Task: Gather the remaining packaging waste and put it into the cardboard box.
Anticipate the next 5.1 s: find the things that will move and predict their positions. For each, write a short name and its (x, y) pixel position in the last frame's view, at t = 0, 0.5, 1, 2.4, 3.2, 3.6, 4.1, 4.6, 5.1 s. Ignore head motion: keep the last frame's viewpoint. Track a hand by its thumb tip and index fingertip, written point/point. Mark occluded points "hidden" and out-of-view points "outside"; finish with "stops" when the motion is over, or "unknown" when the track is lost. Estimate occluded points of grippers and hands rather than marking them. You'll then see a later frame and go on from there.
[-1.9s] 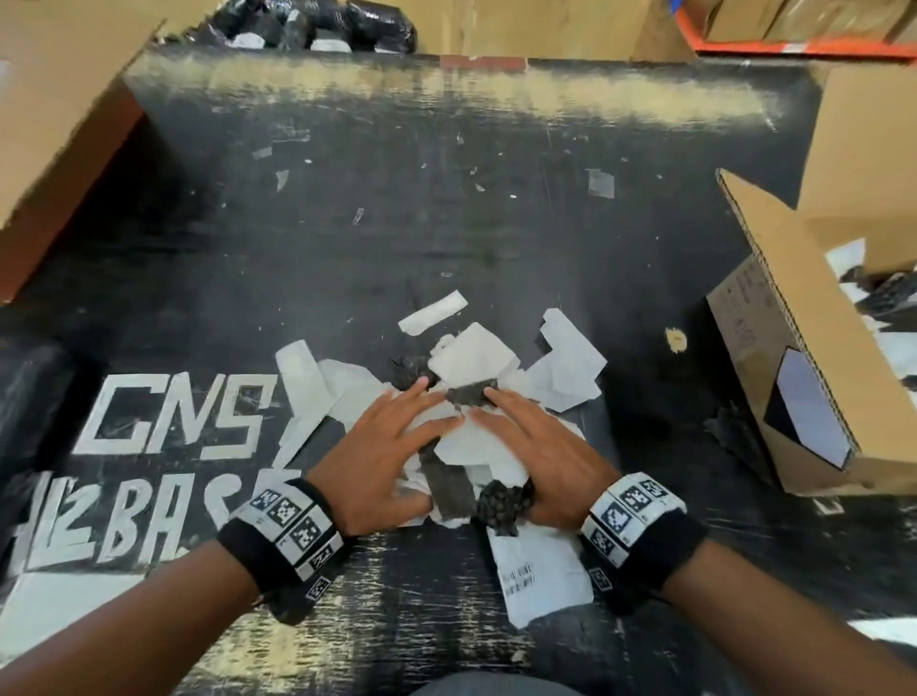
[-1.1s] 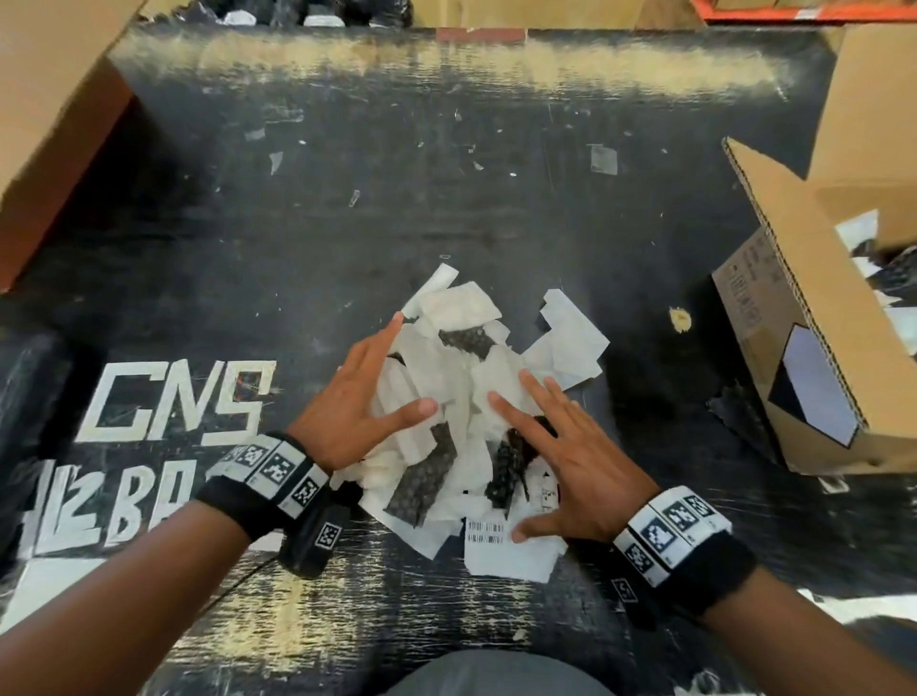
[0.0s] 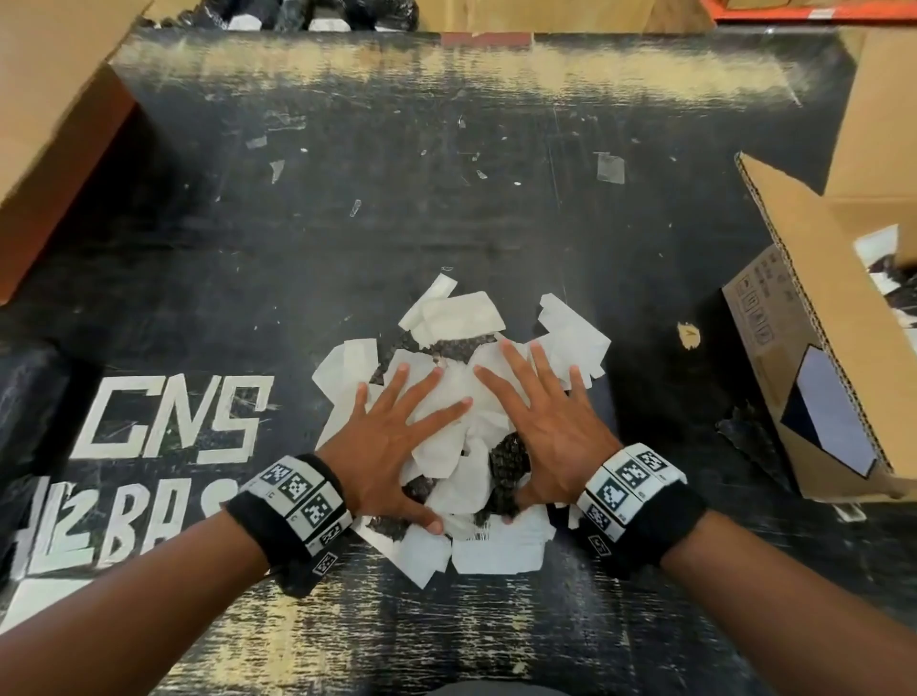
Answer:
large bunch of white paper and black plastic scraps: (461, 428) (452, 433) (450, 435) (465, 368) (572, 413) hidden hidden outside outside
left hand: (444, 531)/(463, 399) (449, 503)/(456, 385) (445, 503)/(473, 434) (465, 403)/(490, 377) (576, 432)/(594, 337) unknown
right hand: (511, 516)/(485, 368) (491, 474)/(445, 363) (486, 452)/(424, 353) (504, 381)/(467, 326) (617, 394)/(586, 307) unknown

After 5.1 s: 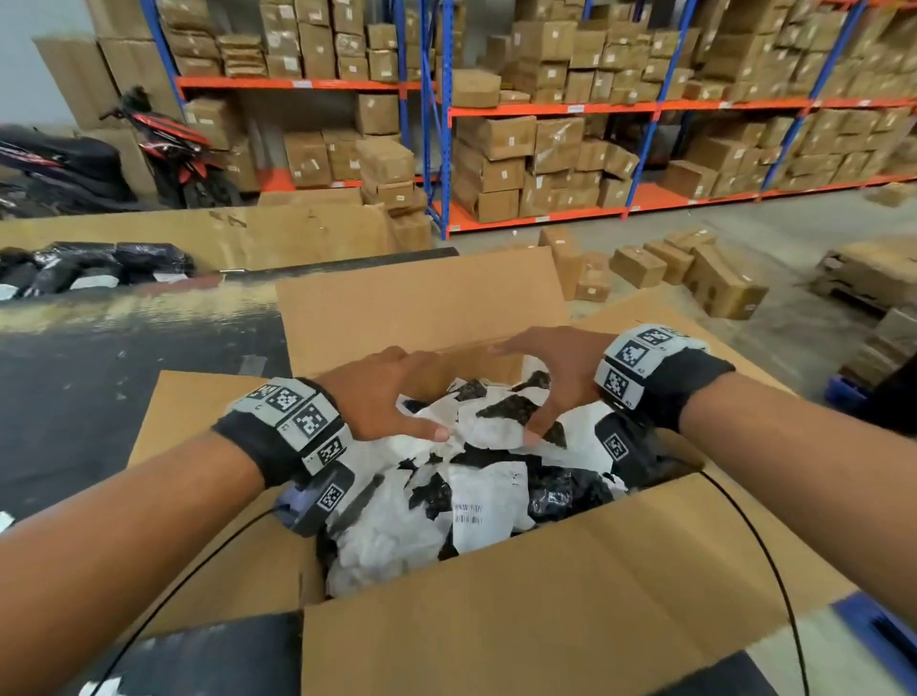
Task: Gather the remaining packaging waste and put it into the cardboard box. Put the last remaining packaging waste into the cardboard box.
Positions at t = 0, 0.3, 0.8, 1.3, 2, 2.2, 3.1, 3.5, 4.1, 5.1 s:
large bunch of white paper and black plastic scraps: (484, 438) (484, 449) (484, 457) (479, 464) (472, 461) (472, 461) hidden hidden hidden hidden
left hand: (445, 430)/(440, 359) (425, 397)/(428, 394) (449, 503)/(450, 405) (434, 511)/(416, 424) (441, 423)/(437, 374) (376, 455)/(383, 378) outside outside outside outside
right hand: (523, 436)/(493, 349) (531, 432)/(483, 356) (525, 470)/(477, 397) (562, 482)/(496, 398) (551, 392)/(513, 344) (506, 408)/(463, 348) outside/(143, 673) outside/(23, 683) outside outside

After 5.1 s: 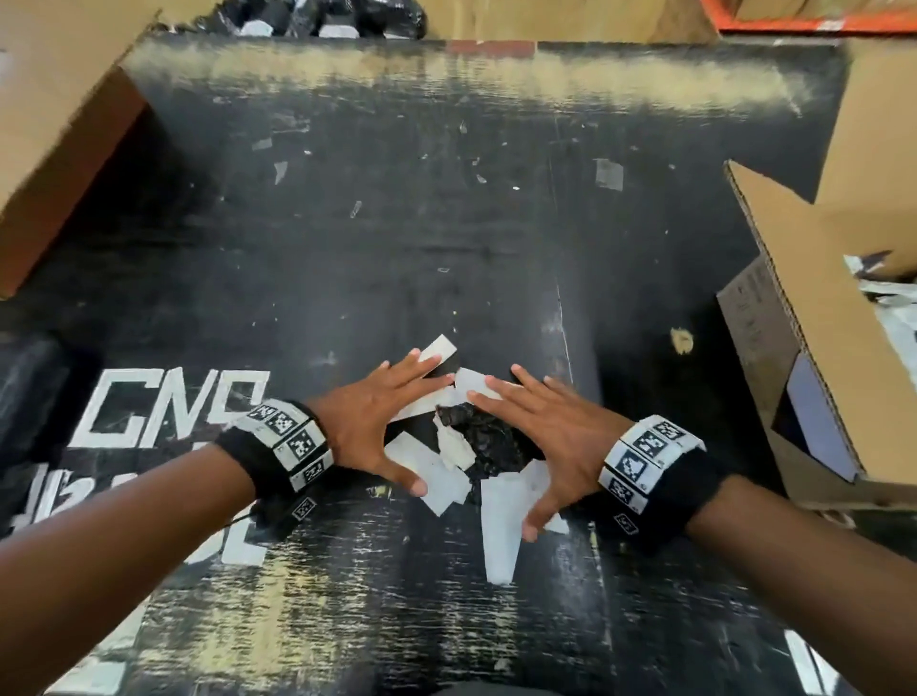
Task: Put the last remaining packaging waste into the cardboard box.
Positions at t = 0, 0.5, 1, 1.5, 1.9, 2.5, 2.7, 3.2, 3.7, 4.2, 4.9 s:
bunch of white paper strips: (427, 409) (424, 434) (430, 437) (447, 444) (446, 429) (447, 434) (452, 448) (499, 476) (781, 640) hidden outside
small bunch of white paper and black plastic scraps: (502, 466) (493, 484) (494, 496) (495, 477) (513, 432) (531, 536) (526, 512) (563, 483) (792, 617) outside outside
left hand: (426, 479)/(448, 372) (431, 482)/(432, 380) (451, 490)/(430, 396) (440, 472)/(438, 419) (421, 452)/(428, 411) (419, 461)/(431, 426) (421, 478)/(434, 436) (466, 510)/(488, 483) (689, 676)/(747, 642) unknown
right hand: (524, 529)/(478, 390) (514, 524)/(480, 398) (521, 530)/(453, 420) (501, 479)/(463, 467) (526, 451)/(494, 427) (585, 580)/(542, 539) (552, 510)/(518, 479) (587, 517)/(570, 466) (842, 660)/(863, 614) unknown

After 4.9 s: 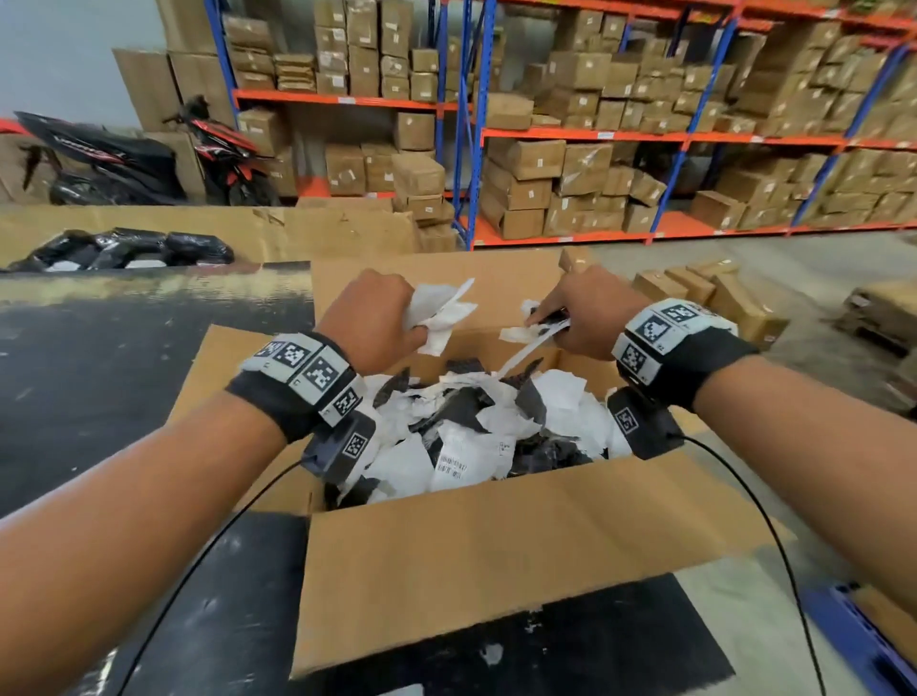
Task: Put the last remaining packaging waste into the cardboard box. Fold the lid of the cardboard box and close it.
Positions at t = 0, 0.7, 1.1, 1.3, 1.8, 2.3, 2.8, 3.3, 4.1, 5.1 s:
bunch of white paper strips: (438, 311) (467, 400) (466, 392) (466, 392) hidden hidden hidden hidden hidden hidden
small bunch of white paper and black plastic scraps: (533, 334) (499, 423) (512, 418) (514, 428) hidden hidden hidden hidden hidden hidden
brown Glodway cardboard box: (480, 452) (480, 452) (480, 452) (480, 452) (480, 452) (488, 442) (484, 450) (482, 451) (463, 436) (472, 457)
left hand: (419, 330)/(388, 328) (462, 467)/(458, 385) (450, 450)/(448, 382) (454, 467)/(450, 401) (426, 390)/(379, 360) (251, 413)/(200, 361) (322, 574)/(366, 498) (345, 463)/(310, 504) (456, 479)/(438, 425) (379, 464)/(354, 407)
right hand: (555, 334)/(528, 324) (523, 453)/(476, 388) (539, 428)/(488, 377) (548, 433)/(504, 386) (602, 351)/(589, 319) (699, 362)/(710, 322) (704, 478)/(636, 434) (667, 422)/(648, 406) (538, 307)/(538, 273) (609, 429)/(594, 373)

